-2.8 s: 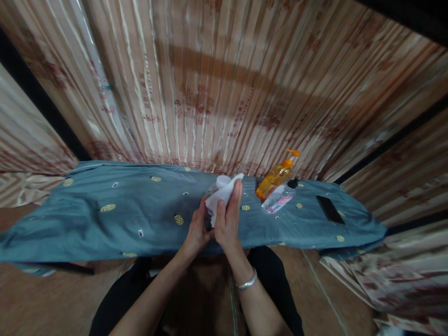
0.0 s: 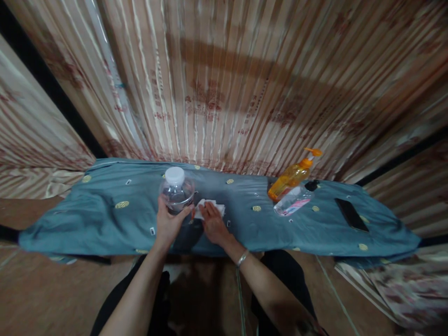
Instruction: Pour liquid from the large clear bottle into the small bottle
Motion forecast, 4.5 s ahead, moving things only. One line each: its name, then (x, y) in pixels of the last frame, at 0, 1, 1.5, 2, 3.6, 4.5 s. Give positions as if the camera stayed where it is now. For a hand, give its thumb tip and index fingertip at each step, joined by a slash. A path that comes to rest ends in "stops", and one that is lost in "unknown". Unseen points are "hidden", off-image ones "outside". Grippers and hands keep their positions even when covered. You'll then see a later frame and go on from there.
large clear bottle with white cap: hidden (173, 199) (183, 199) (182, 194) (198, 199) (194, 189)
white tissue: (210, 209) (208, 240) (248, 207) (240, 241) (248, 225) (248, 225)
right hand: (205, 218)/(201, 205) (217, 252)/(201, 238) (243, 213)/(241, 202) (242, 256)/(227, 242) (195, 230)/(207, 196) (195, 207)/(205, 191)

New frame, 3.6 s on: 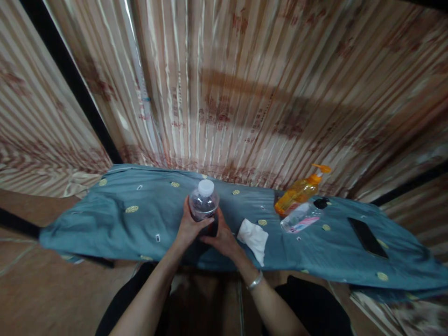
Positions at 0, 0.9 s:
large clear bottle with white cap: (205, 208) (201, 198)
left hand: (201, 206)/(197, 198) (195, 221)/(196, 216)
right hand: (200, 240)/(214, 206) (202, 216)/(212, 200)

